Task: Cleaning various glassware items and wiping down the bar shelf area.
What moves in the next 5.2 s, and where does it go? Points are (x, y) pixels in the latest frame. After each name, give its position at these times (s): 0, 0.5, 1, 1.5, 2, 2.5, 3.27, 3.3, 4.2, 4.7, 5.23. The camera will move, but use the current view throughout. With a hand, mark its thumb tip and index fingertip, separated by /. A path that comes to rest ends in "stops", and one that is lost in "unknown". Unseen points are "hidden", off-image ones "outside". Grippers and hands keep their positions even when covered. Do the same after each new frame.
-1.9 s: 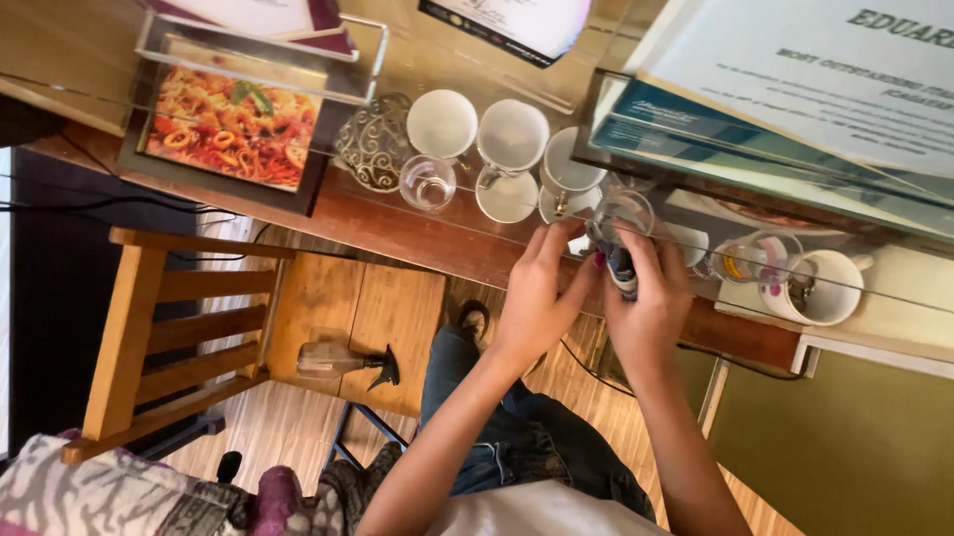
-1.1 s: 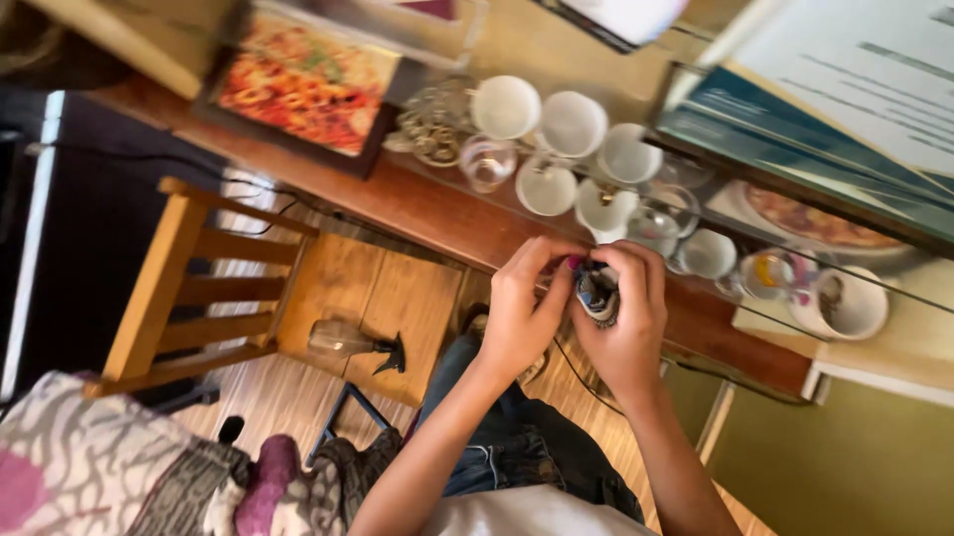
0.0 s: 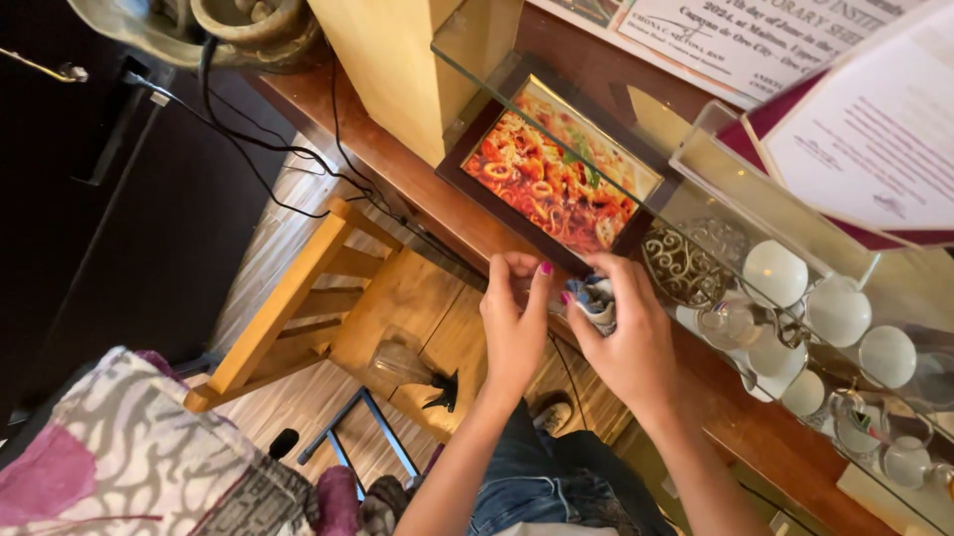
blue and grey cloth: (593, 302) (590, 289) (600, 281) (599, 268) (593, 266) (578, 260) (567, 266) (567, 267) (575, 271) (570, 269) (580, 273)
framed pasta picture: (560, 167) (560, 167) (552, 143) (567, 125) (579, 119) (578, 111) (586, 114) (588, 114) (578, 95) stops
left hand: (543, 267)/(535, 266) (562, 260)/(541, 262) (560, 255)/(551, 221) (566, 237)/(550, 238) (570, 213)/(536, 229) (562, 221)/(523, 170) (553, 227)/(537, 171) (553, 228)/(538, 172) (554, 240)/(546, 190) (560, 231)/(556, 178) (563, 241)/(561, 191)
right hand: (573, 302)/(590, 259) (573, 289)/(587, 256) (577, 276)/(601, 226) (581, 257)/(608, 216) (580, 257)/(606, 212) (568, 259)/(603, 190) (560, 269)/(573, 201) (561, 270)/(573, 203) (568, 277)/(573, 210) (569, 276)/(585, 208) (574, 279)/(580, 215)

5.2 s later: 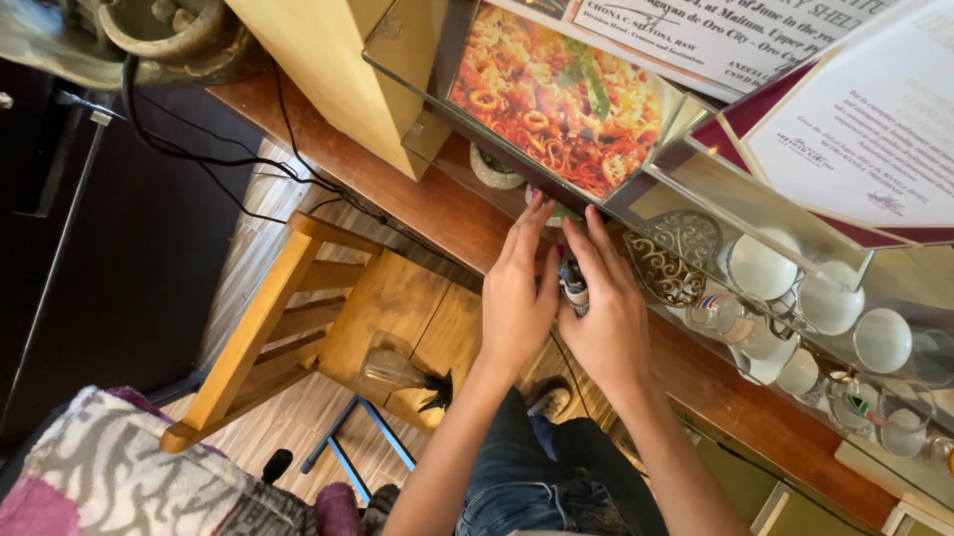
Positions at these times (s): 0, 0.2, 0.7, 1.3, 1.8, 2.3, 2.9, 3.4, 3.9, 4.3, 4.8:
blue and grey cloth: (574, 283) (576, 284) (582, 299) (602, 331) (614, 318) (597, 302) (586, 331) (561, 419) outside outside outside
framed pasta picture: (558, 101) (553, 104) (553, 104) (553, 104) (553, 104) (558, 158) (552, 183) (494, 287) (285, 517) outside outside
left hand: (553, 250)/(547, 198) (551, 251)/(546, 200) (555, 265)/(552, 230) (570, 295)/(559, 289) (579, 285)/(566, 259) (562, 278)/(544, 239) (537, 293)/(525, 298) (512, 362)/(502, 344) outside/(365, 521) outside outside
right hand: (569, 289)/(569, 221) (568, 288)/(569, 228) (566, 297)/(565, 245) (581, 325)/(587, 284) (593, 317)/(604, 264) (571, 291)/(592, 232) (564, 320)/(560, 291) (529, 410)/(520, 380) outside outside outside

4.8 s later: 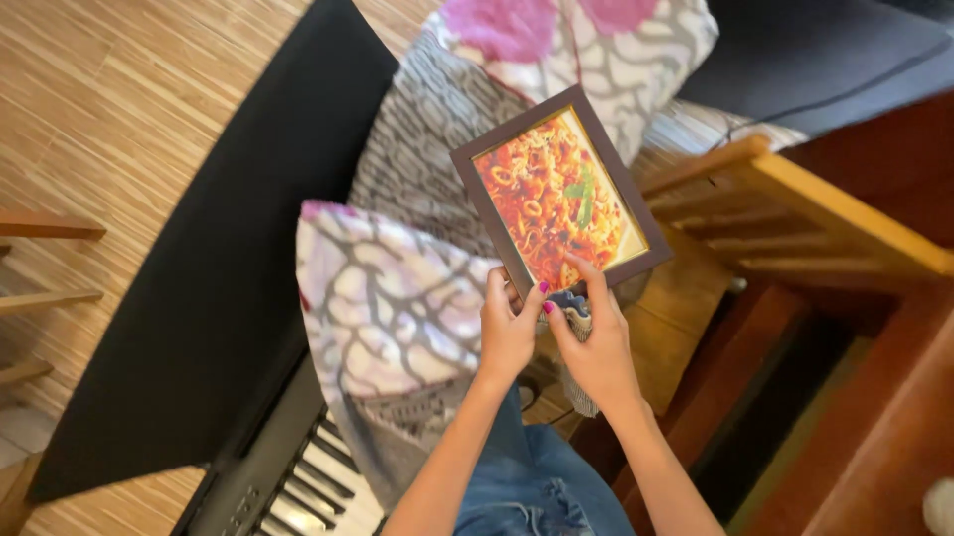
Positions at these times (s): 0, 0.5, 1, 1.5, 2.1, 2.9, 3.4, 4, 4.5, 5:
blue and grey cloth: (571, 311) (522, 196) (510, 184) (611, 275) outside outside outside outside (715, 510) (594, 400)
framed pasta picture: (559, 201) (515, 118) (509, 105) (497, 94) stops
clear shot glass: outside outside outside outside outside outside outside outside (666, 436) (557, 351)
left hand: (540, 285)/(525, 269) (500, 186)/(490, 178) (490, 177)/(471, 160) (586, 256)/(579, 251) (865, 535)/(858, 523) outside outside outside (665, 473)/(684, 427) (554, 380)/(556, 338)
right hand: (553, 307)/(574, 256) (509, 195)/(522, 146) (501, 190)/(512, 136) (598, 270)/(599, 242) outside outside outside outside (671, 493)/(717, 448) (557, 398)/(577, 343)

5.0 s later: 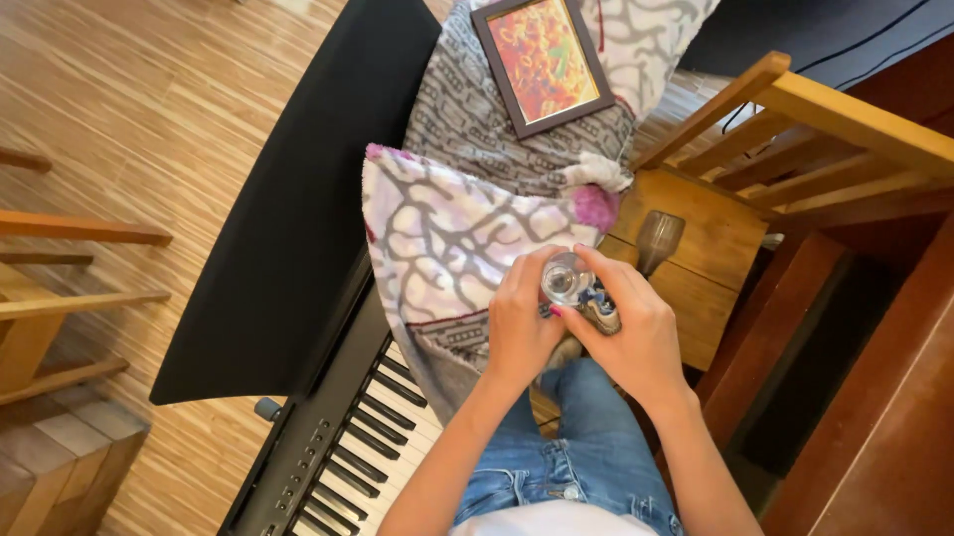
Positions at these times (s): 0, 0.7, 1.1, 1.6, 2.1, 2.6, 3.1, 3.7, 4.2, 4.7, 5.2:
blue and grey cloth: (599, 307) (505, 165) (462, 139) (463, 138) (544, 215) (796, 390) outside outside outside outside outside
clear shot glass: (565, 278) (495, 164) (465, 145) (457, 152) stops
left hand: (560, 301)/(559, 248) (477, 183)/(459, 138) (450, 166)/(428, 118) (441, 161)/(421, 122) (510, 219)/(514, 205) (758, 363)/(769, 350) outside outside outside outside outside
right hand: (561, 309)/(579, 246) (483, 172)/(490, 122) (447, 143)/(453, 98) (446, 150)/(466, 91) (525, 216)/(529, 196) (780, 370)/(799, 357) outside outside outside outside outside

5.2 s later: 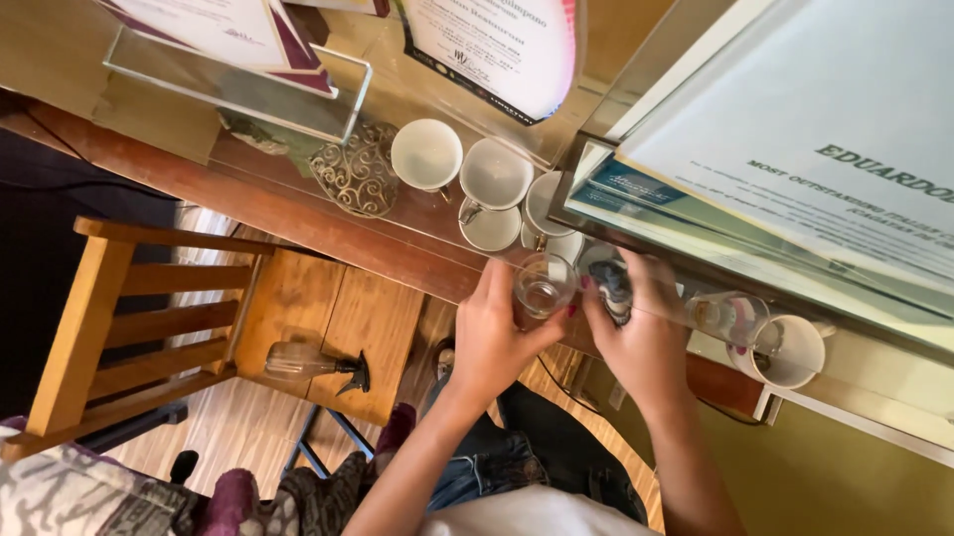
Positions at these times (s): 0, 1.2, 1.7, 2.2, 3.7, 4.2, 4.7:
blue and grey cloth: (613, 290) outside outside outside outside outside outside
clear shot glass: (544, 284) outside outside outside outside stops
clear shot glass: (604, 268) (231, 485) outside outside outside outside outside
left hand: (564, 308)/(534, 256) outside outside outside outside outside outside
right hand: (594, 287)/(616, 242) outside outside outside outside outside outside

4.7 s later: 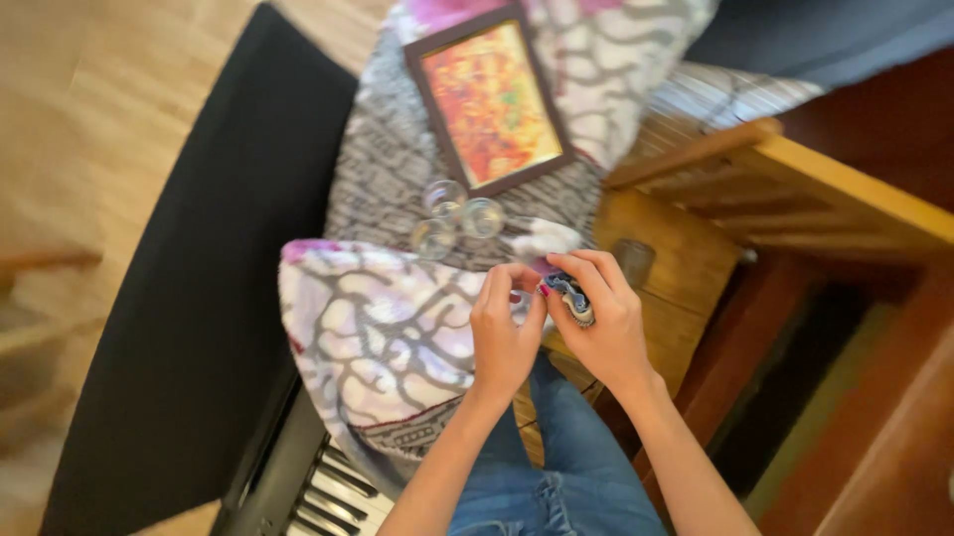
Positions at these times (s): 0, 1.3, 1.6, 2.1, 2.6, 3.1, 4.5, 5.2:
blue and grey cloth: (569, 296) outside outside outside outside outside outside (449, 407)
shot glass with yellow print: hidden outside outside outside outside outside (684, 436) (426, 363)
white cup with gold handle: hidden outside outside outside outside outside (803, 508) (429, 359)
left hand: (540, 289)/(530, 280) outside outside outside outside outside outside/(743, 480) (416, 409)/(371, 381)
right hand: (551, 292)/(555, 258) outside outside outside outside outside outside (440, 400)/(432, 390)

